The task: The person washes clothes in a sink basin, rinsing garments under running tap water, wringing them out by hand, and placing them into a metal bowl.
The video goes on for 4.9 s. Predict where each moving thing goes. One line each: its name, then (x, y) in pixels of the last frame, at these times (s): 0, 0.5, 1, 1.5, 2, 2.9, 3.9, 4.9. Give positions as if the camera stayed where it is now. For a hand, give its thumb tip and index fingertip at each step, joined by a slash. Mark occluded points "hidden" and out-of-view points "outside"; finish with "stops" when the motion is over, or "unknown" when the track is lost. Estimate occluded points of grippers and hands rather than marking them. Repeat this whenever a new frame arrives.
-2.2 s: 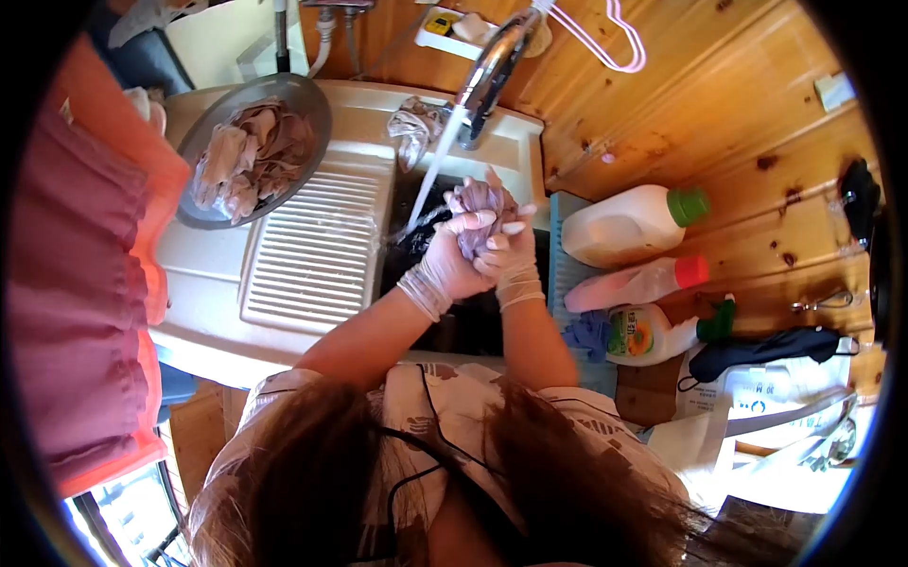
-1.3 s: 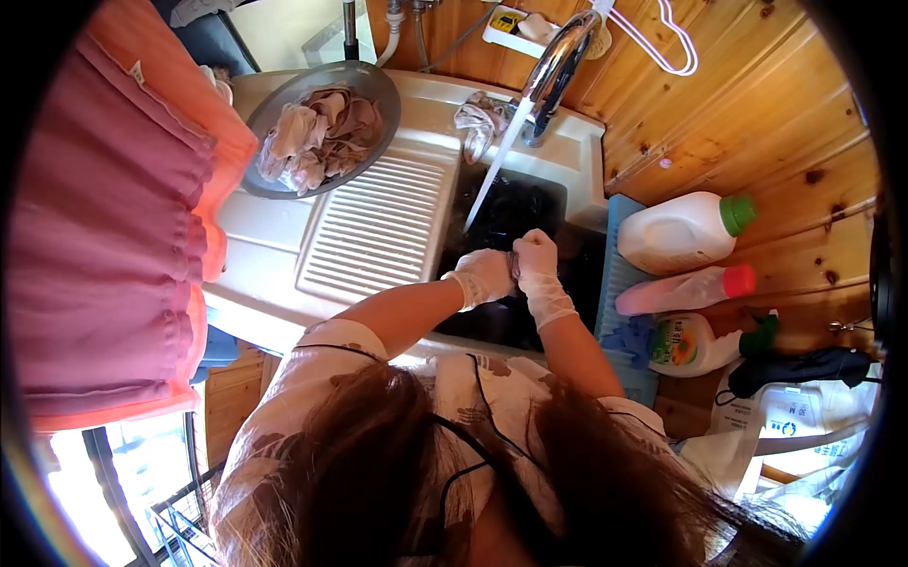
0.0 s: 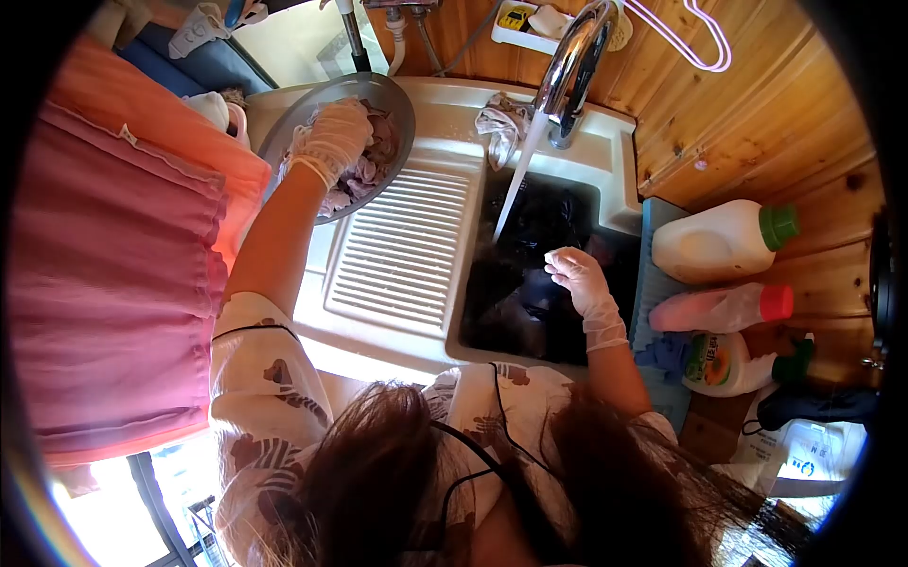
dark gray garment: hidden hidden hidden (520, 275) (533, 194) (509, 185) (516, 208) (495, 213)
left hand: (358, 130)/(364, 117) (239, 248)/(241, 257) (319, 403)/(305, 390) (430, 311)/(433, 287) (506, 220)/(482, 229) (469, 166)/(467, 154) (479, 187)/(512, 189) (479, 191)/(497, 192)
right hand: (556, 253)/(549, 258) (538, 246)/(533, 249) (549, 253)/(553, 247) (525, 271)/(516, 265) (570, 171)/(547, 163) (592, 179)/(569, 169) (530, 196)/(523, 176) (466, 211)/(481, 215)

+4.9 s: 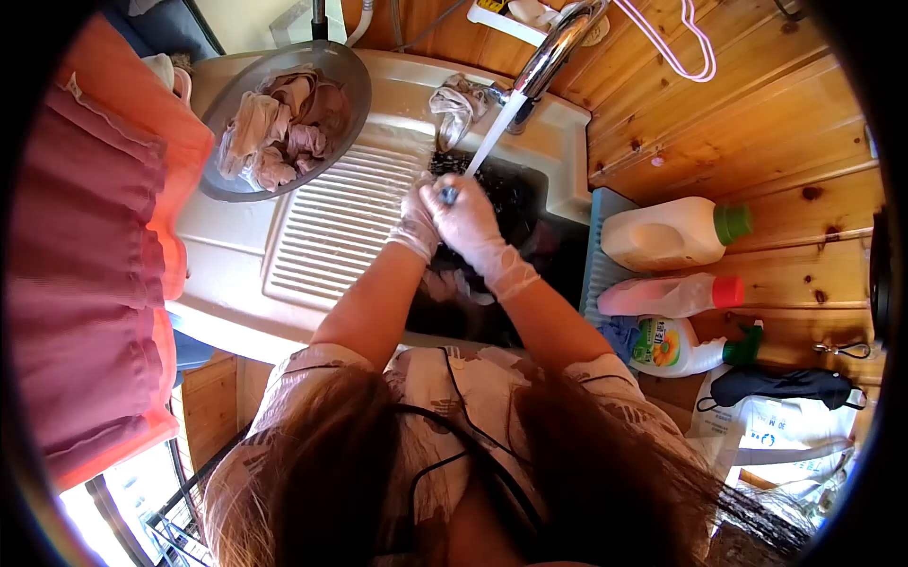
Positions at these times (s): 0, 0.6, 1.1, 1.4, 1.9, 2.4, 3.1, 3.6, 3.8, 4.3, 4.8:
dark gray garment: (448, 194) (453, 173) (455, 193) (445, 171) (469, 209) (467, 179) (454, 180) (498, 212) (538, 238) (529, 236) (495, 258)
left hand: (431, 171)/(449, 173) (435, 198)/(444, 214) (440, 159)/(458, 155) (455, 169)/(469, 173) (462, 195)/(477, 196) (460, 199)/(434, 146) (421, 148)/(486, 156) (504, 198)/(522, 199) (537, 222)/(569, 223) (546, 266)/(532, 274) (493, 284)/(479, 270)
right hand: (423, 189)/(436, 195) (455, 171)/(449, 167) (443, 170)/(435, 167) (448, 159)/(457, 168) (448, 138)/(463, 154) (467, 157)/(463, 152) (442, 185)/(449, 157) (585, 194)/(576, 187) (586, 208)/(548, 164) (518, 195)/(507, 191) (512, 211)/(494, 216)

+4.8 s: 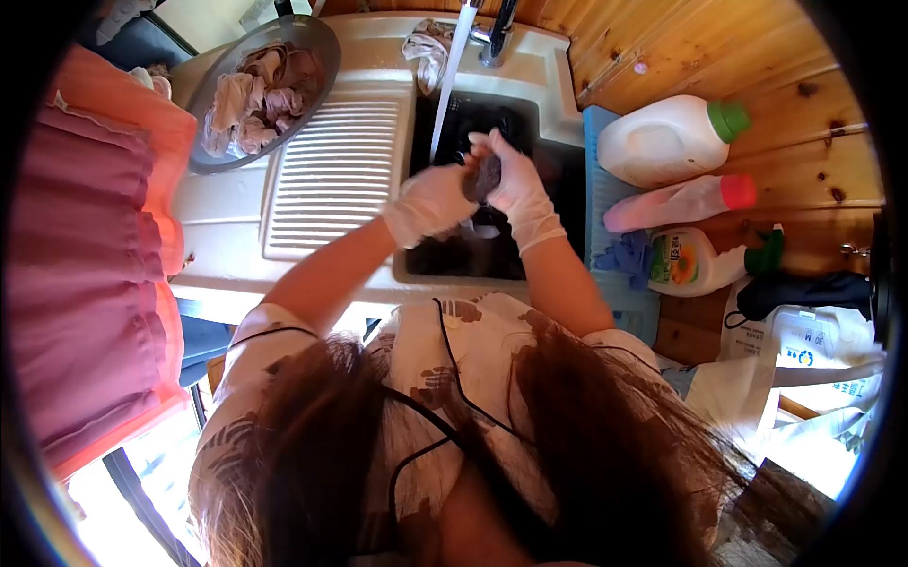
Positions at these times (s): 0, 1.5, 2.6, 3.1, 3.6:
dark gray garment: (482, 177) (252, 97) stops
pale pink and blue garment: hidden (433, 124) (452, 122) (443, 111) (464, 132)
left hand: (483, 204)/(470, 194) (411, 87)/(416, 86) (433, 96)/(457, 107) (439, 72)/(448, 67) (426, 132)/(425, 111)
right hand: (495, 132)/(477, 140) (466, 95)/(453, 101) (467, 110)/(452, 89) (506, 94)/(469, 96) (403, 119)/(418, 101)

